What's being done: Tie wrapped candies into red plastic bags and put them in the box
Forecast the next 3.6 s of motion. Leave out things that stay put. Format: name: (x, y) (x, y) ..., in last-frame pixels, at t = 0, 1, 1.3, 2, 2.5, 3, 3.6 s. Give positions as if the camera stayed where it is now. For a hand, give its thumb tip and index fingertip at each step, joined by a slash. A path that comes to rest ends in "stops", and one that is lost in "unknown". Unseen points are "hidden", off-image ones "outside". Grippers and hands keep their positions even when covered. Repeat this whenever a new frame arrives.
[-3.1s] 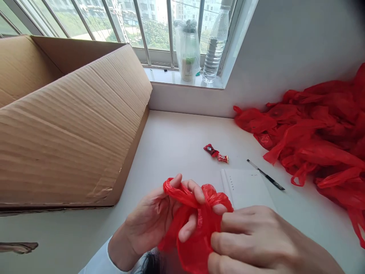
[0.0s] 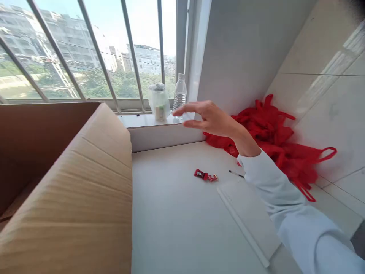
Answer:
red plastic bag with candies: hidden (207, 205) (202, 210) (203, 214) (197, 217) (209, 220) (207, 214)
right hand: (185, 122)/(174, 114) (221, 213)/(207, 209) (222, 203)/(212, 200) (220, 199)/(217, 194) (213, 217)/(217, 228) (227, 223)/(213, 198) (228, 192)/(228, 195)

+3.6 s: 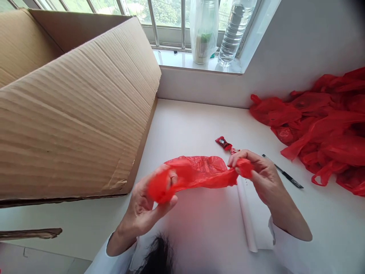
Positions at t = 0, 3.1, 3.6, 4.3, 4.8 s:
red plastic bag with candies: (198, 172) (211, 189) (206, 186) (215, 188) (213, 187)
left hand: (174, 190)/(170, 194) (180, 206)/(186, 162) (178, 206)/(182, 169) (183, 206)/(185, 160) unknown

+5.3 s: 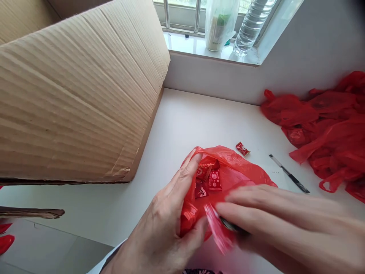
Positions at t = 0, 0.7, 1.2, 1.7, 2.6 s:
red plastic bag with candies: (220, 183) (223, 217) hidden (218, 271) outside

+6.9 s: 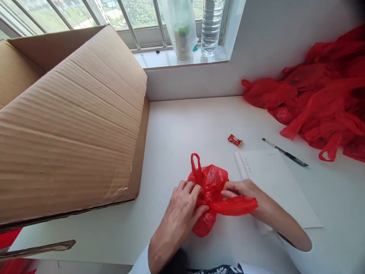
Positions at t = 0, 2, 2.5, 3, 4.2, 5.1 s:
red plastic bag with candies: (208, 194) (178, 232) (207, 214) (203, 198) (212, 203) (206, 214)
left hand: (205, 203)/(204, 201) outside unknown
right hand: (222, 189)/(226, 198) (205, 213)/(202, 223) (229, 234)/(219, 194) (223, 205)/(241, 198) (242, 212)/(238, 206) unknown

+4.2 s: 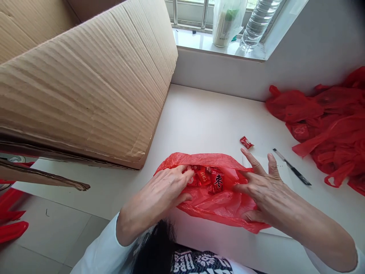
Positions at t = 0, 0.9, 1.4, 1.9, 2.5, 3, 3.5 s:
red plastic bag with candies: (214, 189) (221, 188) (235, 202) (269, 236) (220, 206) (227, 182) (204, 198)
left hand: (188, 192)/(193, 184) (126, 196)/(163, 177) unknown

